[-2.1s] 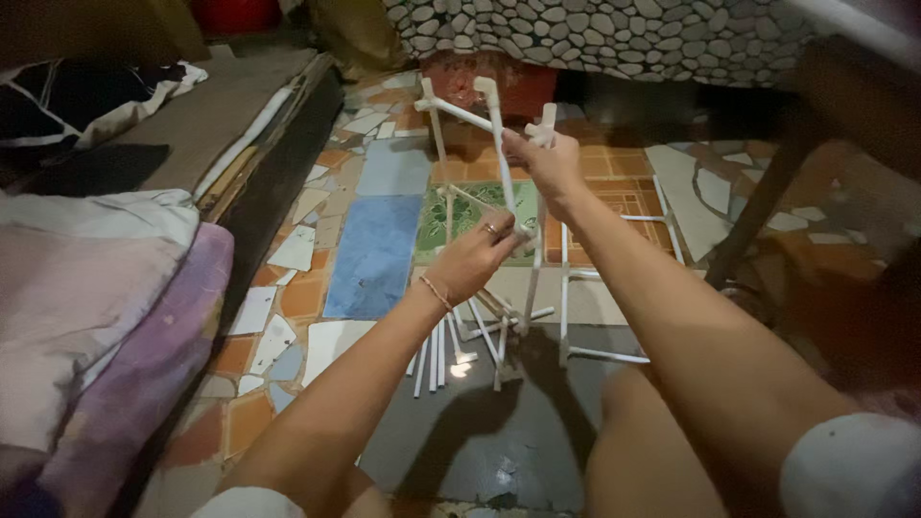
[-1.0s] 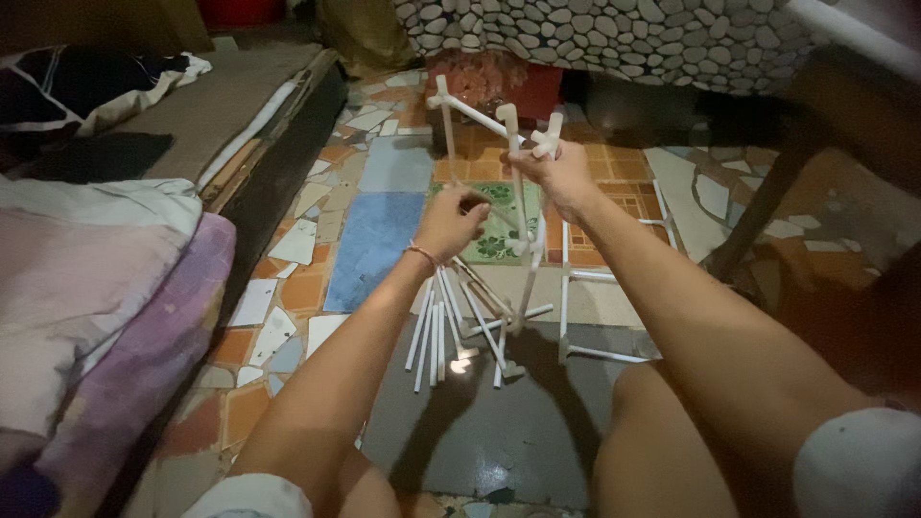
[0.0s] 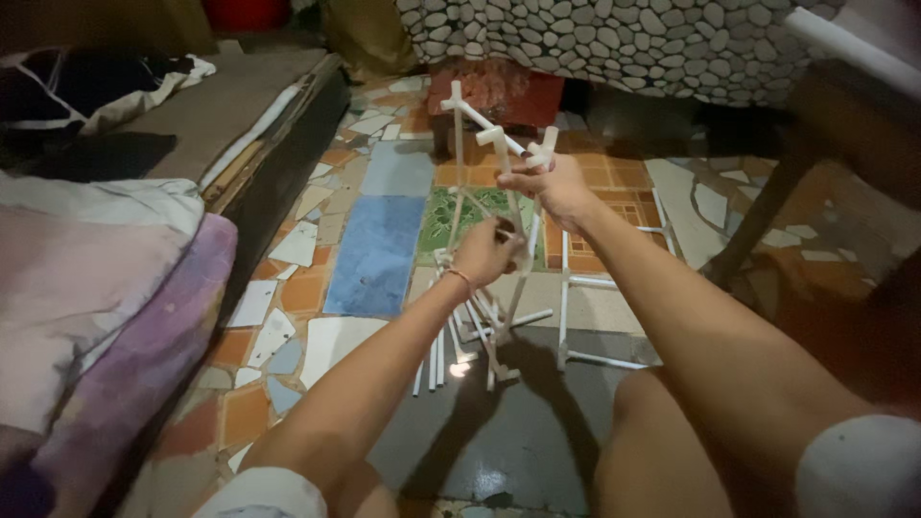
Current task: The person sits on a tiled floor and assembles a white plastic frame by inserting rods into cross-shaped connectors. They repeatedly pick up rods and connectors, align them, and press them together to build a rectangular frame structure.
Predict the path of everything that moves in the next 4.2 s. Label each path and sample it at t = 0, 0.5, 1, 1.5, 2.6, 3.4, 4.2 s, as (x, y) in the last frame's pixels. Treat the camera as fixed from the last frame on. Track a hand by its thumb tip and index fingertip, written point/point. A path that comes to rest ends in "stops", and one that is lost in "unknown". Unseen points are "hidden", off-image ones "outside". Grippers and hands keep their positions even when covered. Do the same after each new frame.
white plastic ladder-shaped frame: (495, 219) (492, 218) (491, 221) (488, 218) (472, 224) (491, 188) (502, 171)
white rod with cross connector: (511, 194) (488, 174) (479, 176) (521, 197) (512, 185) (405, 169) (493, 366)
short white rod: (491, 129) (475, 133) (475, 140) (477, 134) (460, 143) (505, 93) (520, 81)
left hand: (519, 241)/(514, 237) (498, 218)/(494, 218) (500, 212)/(491, 217) (524, 235)/(520, 237) (518, 228)/(511, 228) (440, 200)/(432, 207) (483, 343)/(475, 341)
right hand: (502, 181)/(506, 174) (501, 176)/(537, 182) (510, 175)/(530, 184) (563, 118)/(537, 169) (550, 130)/(504, 160) (626, 100)/(581, 114) (634, 99)/(603, 148)

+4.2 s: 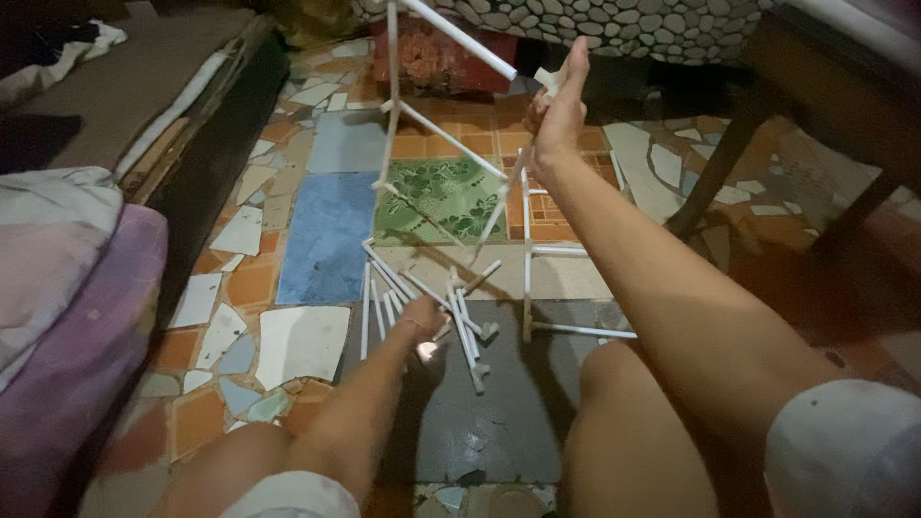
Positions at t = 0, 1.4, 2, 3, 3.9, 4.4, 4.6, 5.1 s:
white plastic ladder-shaped frame: (450, 141) (422, 197) (407, 136) (402, 135) (407, 132) (379, 148) (366, 159) (361, 170)
short white rod: (463, 39) (406, 83) outside hidden hidden hidden hidden outside
left hand: (447, 322)/(439, 320) (335, 159)/(347, 172) (264, 104)/(303, 127) (246, 96)/(282, 140) (260, 81)/(294, 132) (452, 147)/(443, 131) (442, 144)/(450, 119) (428, 160)/(446, 148)
right hand: (585, 57)/(556, 112) (577, 39)/(547, 104) (532, 84)/(471, 129) (529, 62)/(479, 124) (522, 56)/(493, 117) (492, 71)/(465, 131) (445, 111)/(443, 134) (449, 133)/(446, 146)

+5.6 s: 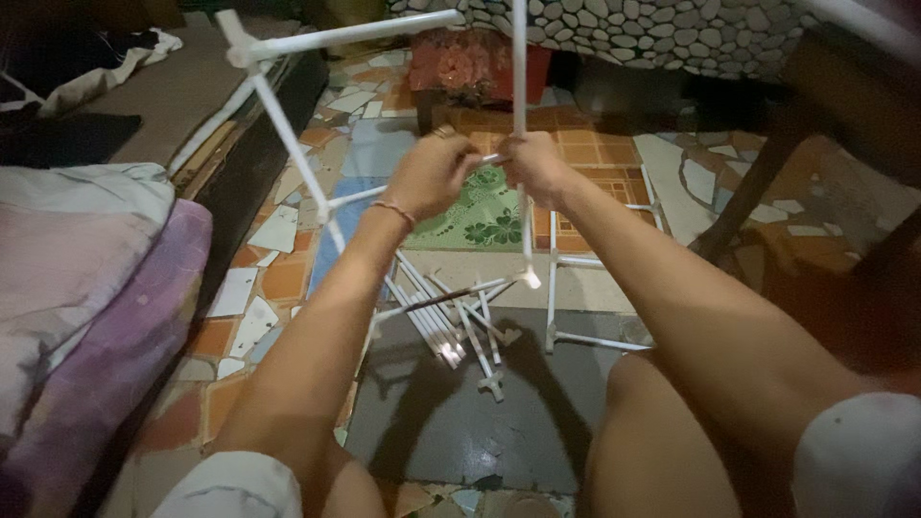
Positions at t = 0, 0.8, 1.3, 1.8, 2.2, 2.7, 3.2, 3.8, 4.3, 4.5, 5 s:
white plastic ladder-shaped frame: (424, 178) (452, 171) (455, 202) (490, 224) (485, 225) (469, 239) (472, 241) (470, 247) (468, 248) (467, 250) (457, 241)
short white rod: (360, 33) (414, 28) (439, 62) (497, 91) (494, 97) (490, 126) (488, 125) (488, 138) (488, 140) (479, 141) (490, 215)
left hand: (477, 159)/(474, 157) (313, 61)/(333, 65) (343, 75)/(357, 81) (402, 106)/(409, 92) (405, 73)/(406, 81) (410, 90)/(408, 101) (402, 93)/(404, 106) (406, 98)/(408, 110) (402, 95)/(405, 114) (400, 98)/(402, 113) (365, 91)/(366, 116)
right hand: (501, 145)/(495, 153) (531, 141)/(529, 154) (550, 108)/(570, 64) (433, 100)/(426, 74) (425, 105)/(421, 86) (425, 106)/(424, 109) (426, 122)/(437, 109) (414, 137)/(429, 108) (416, 118)/(421, 127) (408, 112)/(416, 123) (445, 108)/(446, 109)

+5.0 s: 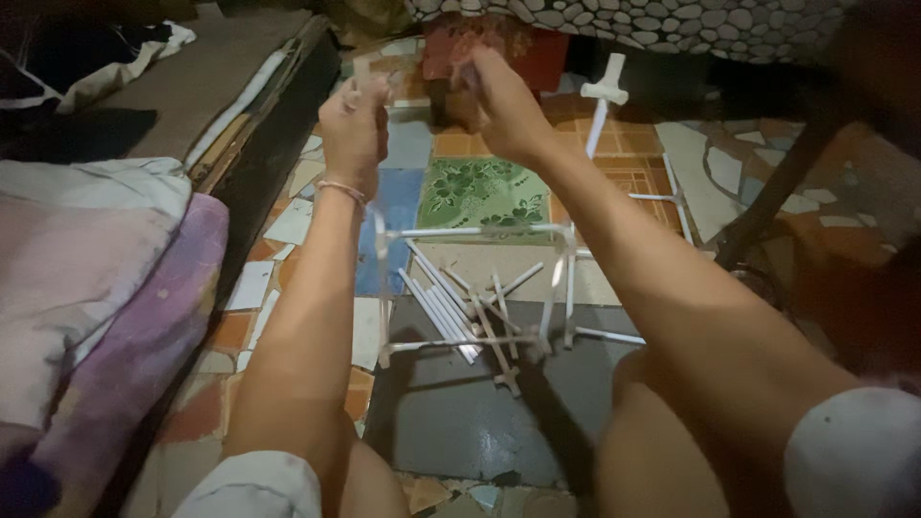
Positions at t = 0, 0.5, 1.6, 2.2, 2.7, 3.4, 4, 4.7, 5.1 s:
white plastic ladder-shaped frame: (475, 232) (484, 251) (473, 229) (500, 215) (500, 211) (510, 202) (495, 209) stops
short white rod: (509, 204) (515, 254) hidden hidden hidden hidden hidden hidden hidden
long white rod: hidden hidden hidden hidden (430, 268) (426, 299) (380, 9) (500, 112) (509, 126)
plain white rod: hidden hidden hidden hidden hidden (405, 319) (394, 339) stops
plain white rod: hidden hidden hidden hidden hidden (448, 333) (418, 349) stops
plain white rod: hidden hidden hidden hidden hidden (455, 329) (422, 340) stops
left hand: (381, 77)/(382, 103) (397, 109)/(400, 128) (372, 95)/(371, 119) (412, 276)/(411, 277) (423, 292)/(428, 283) (409, 288)/(413, 284) (328, 30)/(328, 24) (416, 128)/(427, 130) (428, 157)/(439, 153)
right hand: (463, 94)/(464, 94) (496, 221)/(494, 220) (590, 51)/(578, 84) (615, 47)/(600, 84) (626, 40)/(601, 82) (632, 40)/(605, 72) (624, 66)/(598, 91) (630, 72)/(597, 97) (631, 71)/(598, 96)

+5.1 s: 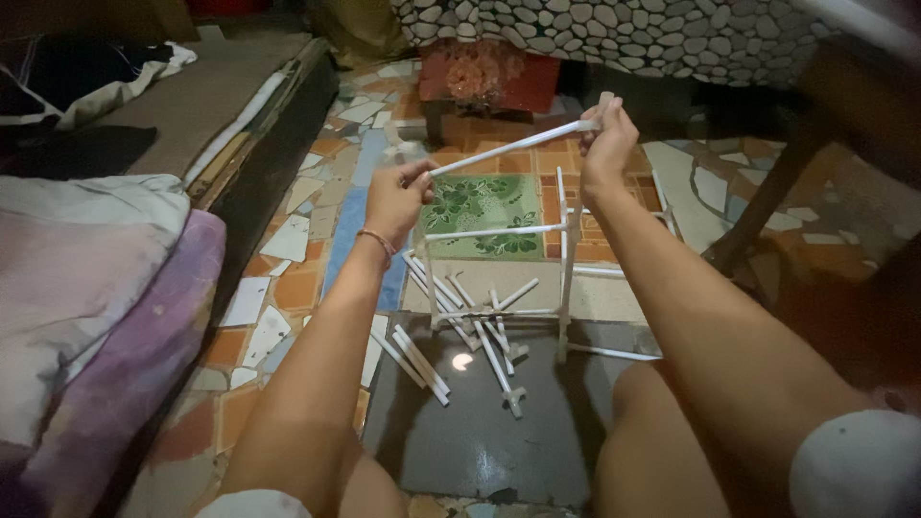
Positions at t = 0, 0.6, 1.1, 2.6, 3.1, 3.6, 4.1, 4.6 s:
white plastic ladder-shaped frame: (492, 233) (493, 231) (492, 231) (499, 236) (501, 234) (511, 228) (496, 227) (483, 210)
long white rod: (507, 148) (505, 140) (507, 141) (519, 143) (521, 147) (528, 142) (516, 126) (475, 100)
left hand: (429, 177)/(440, 174) (428, 152)/(436, 153) (432, 145)/(441, 150) (419, 149)/(419, 159) (419, 149)/(424, 156) (435, 167)/(426, 152) (427, 138)/(408, 137) (389, 120)/(375, 109)
right hand: (621, 99)/(591, 122) (620, 100)/(585, 128) (610, 101)/(579, 132) (452, 160)/(454, 154) (453, 165)/(458, 162) (463, 157)/(463, 151) (452, 134)/(451, 122) (585, 64)/(566, 82)

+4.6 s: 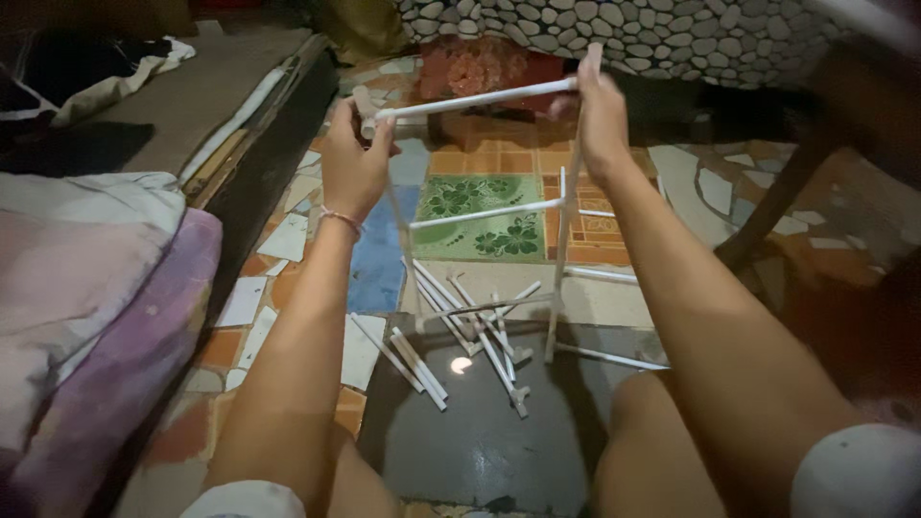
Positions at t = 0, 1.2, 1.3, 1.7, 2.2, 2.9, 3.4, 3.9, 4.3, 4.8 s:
white plastic ladder-shaped frame: (486, 213) (466, 153) (467, 152) (466, 158) (454, 188) (471, 193) (468, 207) (464, 204) (470, 190) (472, 195)
long white rod: (479, 99) hidden hidden hidden (447, 33) (467, 112) (460, 128) (453, 120) (462, 101) (466, 107)
plain white rod: (387, 354) (387, 354) (387, 354) (387, 354) (387, 354) (387, 354) (387, 354) (429, 339) hidden hidden
plain white rod: (417, 371) (417, 371) (417, 371) (417, 371) (417, 371) (417, 371) (417, 371) (451, 350) hidden hidden
plain white rod: (420, 363) (420, 363) (420, 363) (420, 363) (420, 363) (420, 363) (420, 363) (455, 337) hidden hidden
left hand: (390, 121)/(375, 109) (331, 119)/(366, 151) (333, 114)/(375, 161) (327, 111)/(364, 153) (332, 134)/(353, 182) (401, 305)/(394, 314) (411, 363)/(404, 364) (430, 338)/(417, 325) (491, 330)/(493, 325) (524, 355)/(529, 346)
right hand: (593, 63)/(573, 81) (584, 86)/(551, 111) (582, 83)/(571, 96) (574, 86)/(559, 100) (603, 42)/(553, 84) (584, 113)/(562, 136) (562, 123)/(544, 144) (558, 119)/(542, 138) (566, 112)/(548, 135) (573, 118)/(554, 139)

